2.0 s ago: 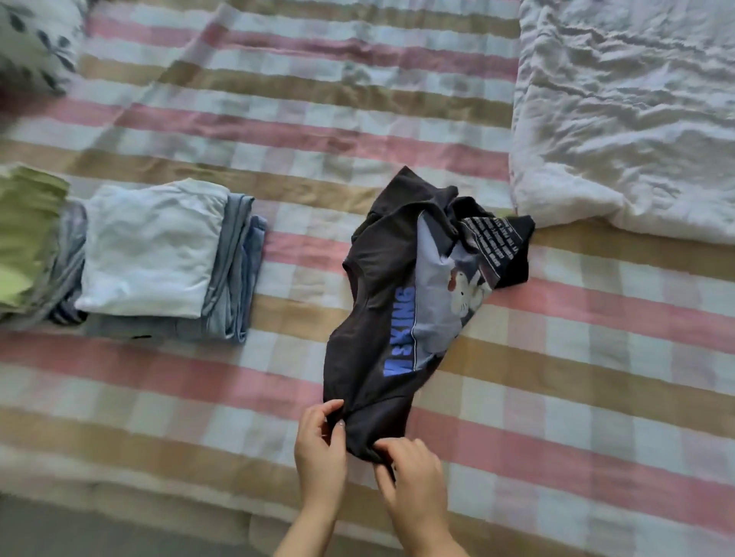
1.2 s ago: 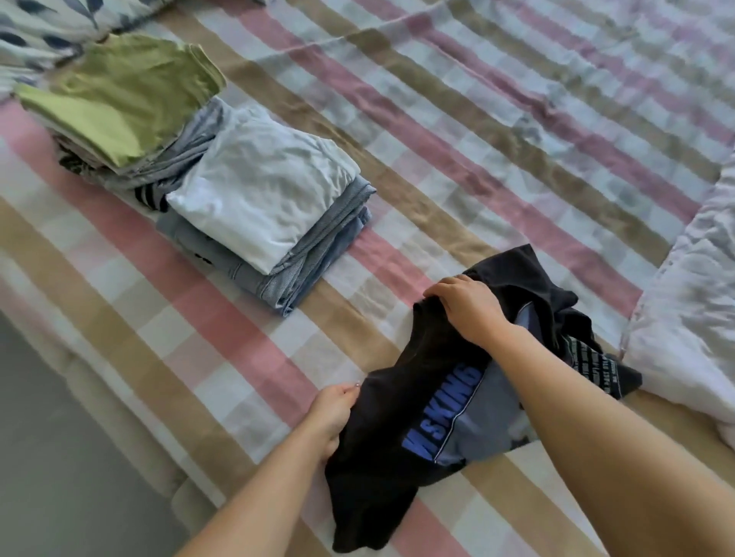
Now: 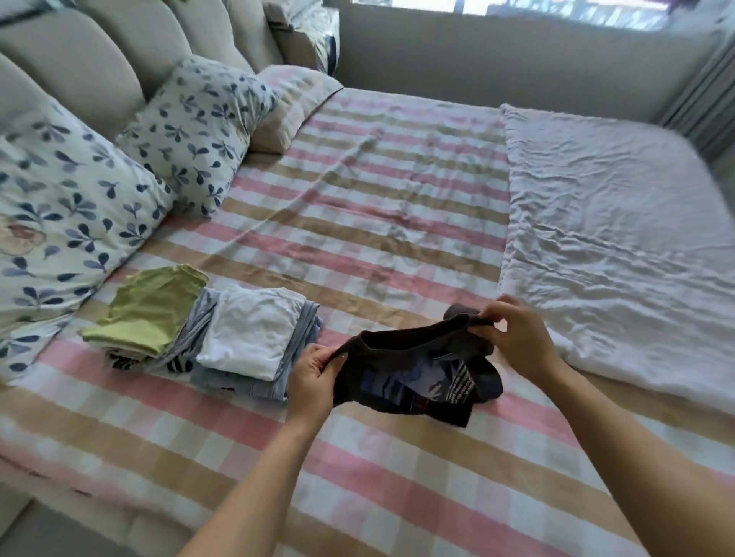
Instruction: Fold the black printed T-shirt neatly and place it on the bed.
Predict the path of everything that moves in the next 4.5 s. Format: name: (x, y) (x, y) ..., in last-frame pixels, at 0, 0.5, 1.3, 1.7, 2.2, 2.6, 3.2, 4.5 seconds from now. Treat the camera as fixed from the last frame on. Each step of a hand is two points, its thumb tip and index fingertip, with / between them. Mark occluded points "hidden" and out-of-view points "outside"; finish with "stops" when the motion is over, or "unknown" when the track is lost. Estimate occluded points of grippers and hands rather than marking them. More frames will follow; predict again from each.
black printed T-shirt: (413, 370) (443, 390) (422, 463) (413, 473) (415, 416) (414, 411) (413, 416) (409, 427)
left hand: (342, 353)/(348, 356) (349, 279)/(348, 280) (312, 359)/(309, 366) (345, 362)/(341, 370) (378, 325)/(372, 329) (397, 315)/(387, 317) (347, 343)/(345, 345) (293, 517)/(303, 485)
right hand: (474, 328)/(478, 326) (566, 303)/(573, 310) (598, 435)/(597, 443) (536, 410)/(534, 419) (489, 352)/(488, 354) (477, 340)/(480, 344) (509, 397)/(511, 399) outside

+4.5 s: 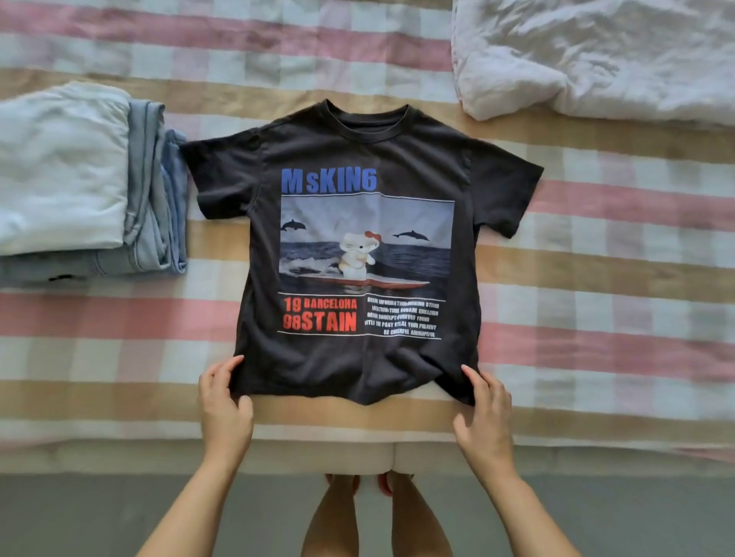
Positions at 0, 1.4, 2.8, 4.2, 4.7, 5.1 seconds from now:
black printed T-shirt: (362, 253) (370, 274) (364, 278) (376, 250) (370, 258) (367, 252)
left hand: (239, 398)/(241, 360) (228, 426)/(233, 405) (438, 182)/(448, 175) (438, 139)/(455, 141) (430, 176)/(438, 147) (223, 190)/(213, 170)
right hand: (461, 417)/(464, 371) (508, 427)/(512, 410) (525, 217)/(525, 225) (454, 216)/(450, 204) (434, 228)/(444, 206) (291, 193)/(280, 184)

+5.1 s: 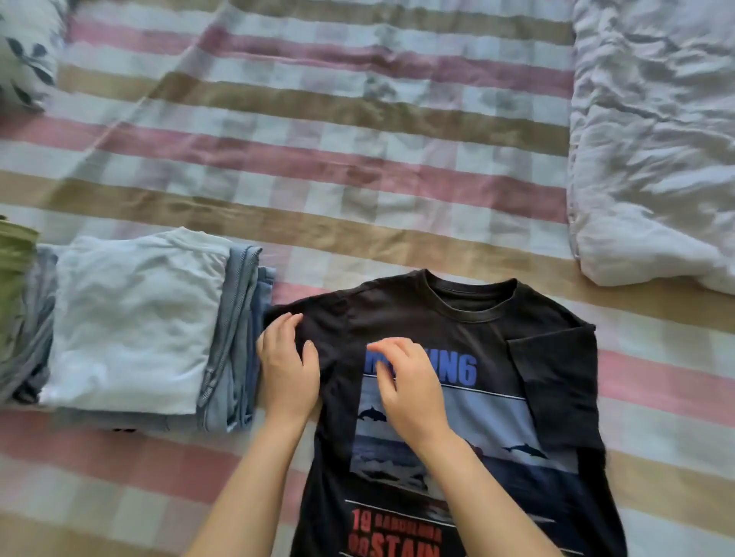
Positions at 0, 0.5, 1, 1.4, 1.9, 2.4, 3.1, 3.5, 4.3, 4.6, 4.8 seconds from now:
black printed T-shirt: (459, 442) (441, 419) (448, 424) (462, 433) (465, 436) (459, 464) (456, 454) (467, 469) (464, 365) stops
left hand: (305, 343)/(298, 317) (293, 376)/(269, 366) (295, 377)/(288, 376) (369, 414)/(361, 389) (392, 341)/(381, 300) (385, 502)/(389, 470) outside outside (340, 267)/(339, 266) (333, 301)/(327, 298) (334, 391)/(332, 402)
right hand: (380, 361)/(368, 346) (290, 311)/(286, 293) (301, 301)/(291, 299) (407, 333)/(386, 323) (397, 366)/(410, 323) (535, 528)/(521, 500) outside outside (625, 316)/(618, 321) (617, 351)/(620, 351) (600, 445)/(601, 451)

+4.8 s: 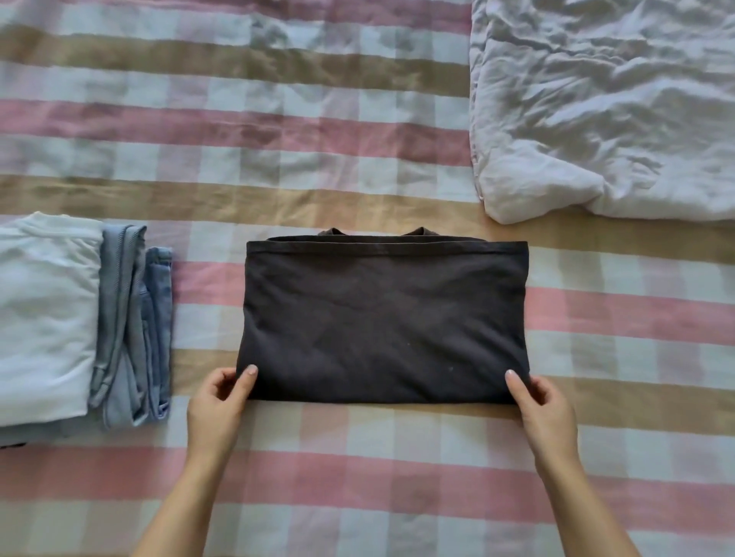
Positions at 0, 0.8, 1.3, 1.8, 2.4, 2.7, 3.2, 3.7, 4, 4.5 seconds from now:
black printed T-shirt: (385, 320) (385, 365) (377, 369) (380, 368) (343, 365) (313, 363) (318, 363) (297, 424) (223, 505) outside
left hand: (252, 365)/(251, 376) (247, 422)/(228, 407) (490, 340)/(490, 330) (500, 323)/(488, 299) (323, 302)/(331, 290) (267, 313)/(263, 301) (272, 356)/(251, 351) (247, 412)/(244, 391) (152, 503)/(137, 484) outside
right hand: (508, 371)/(511, 377) (512, 428)/(517, 430) (524, 426)/(532, 419) (502, 433)/(517, 430) (335, 482)/(328, 462) (266, 466)/(247, 443) (355, 362)/(374, 346) (338, 401)/(338, 389) (266, 472)/(257, 464) outside

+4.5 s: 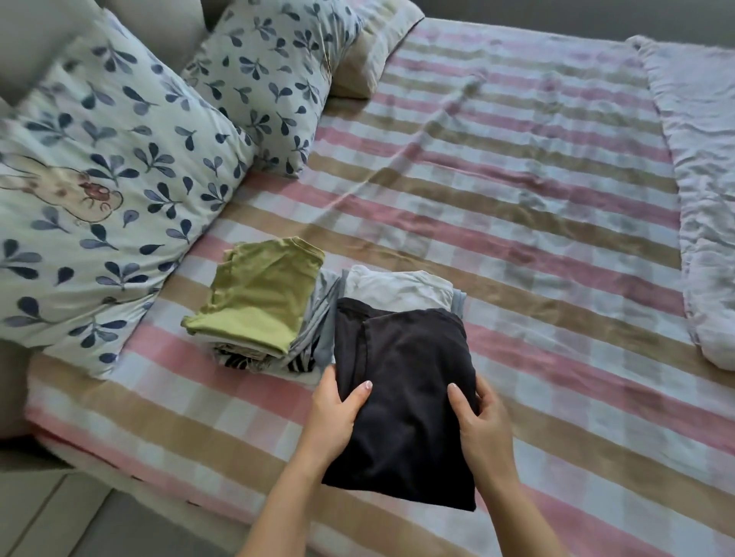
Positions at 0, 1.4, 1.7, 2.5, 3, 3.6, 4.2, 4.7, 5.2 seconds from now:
black printed T-shirt: (404, 402) (264, 290) (268, 298) (238, 341) (246, 340) (240, 337) (269, 393) outside outside
stack of folded clothes with green garment: (264, 304) (264, 304) (255, 370) (227, 422) (237, 422) (230, 419) (233, 520) outside outside
left hand: (369, 381)/(363, 358) (249, 282)/(224, 255) (238, 292)/(226, 307) (211, 341)/(218, 359) (216, 342)/(194, 348) (213, 335)/(223, 350) (229, 383)/(219, 373) outside outside
right hand: (448, 384)/(445, 369) (287, 293)/(319, 276) (291, 309)/(324, 319) (264, 345)/(298, 348) (270, 339)/(326, 342) (265, 336)/(294, 345) (306, 404)/(327, 406) outside unknown

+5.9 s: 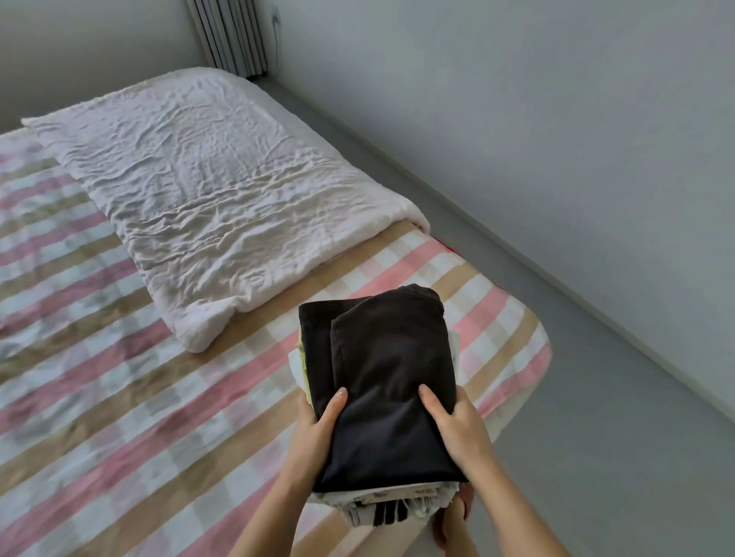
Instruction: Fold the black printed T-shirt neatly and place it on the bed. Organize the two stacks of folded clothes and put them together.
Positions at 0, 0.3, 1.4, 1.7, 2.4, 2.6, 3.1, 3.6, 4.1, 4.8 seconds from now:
black printed T-shirt: (380, 390) (417, 335) (406, 273) (399, 270) (399, 270) (399, 270) (399, 270) (399, 270) hidden hidden
stack of folded clothes with green garment: (385, 502) (445, 411) (434, 305) (418, 303) (418, 303) (418, 303) (418, 303) (418, 303) hidden hidden
left hand: (343, 388)/(323, 376) (389, 330)/(362, 331) (393, 272)/(362, 285) (401, 249)/(397, 230) (414, 273)/(401, 257) (410, 274)/(395, 261) (357, 430)/(338, 417) outside outside outside
right hand: (421, 385)/(430, 385) (452, 317)/(457, 317) (425, 254)/(431, 258) (405, 247)/(398, 231) (414, 272)/(413, 249) (415, 272)/(410, 251) (395, 388)/(383, 384) outside outside outside

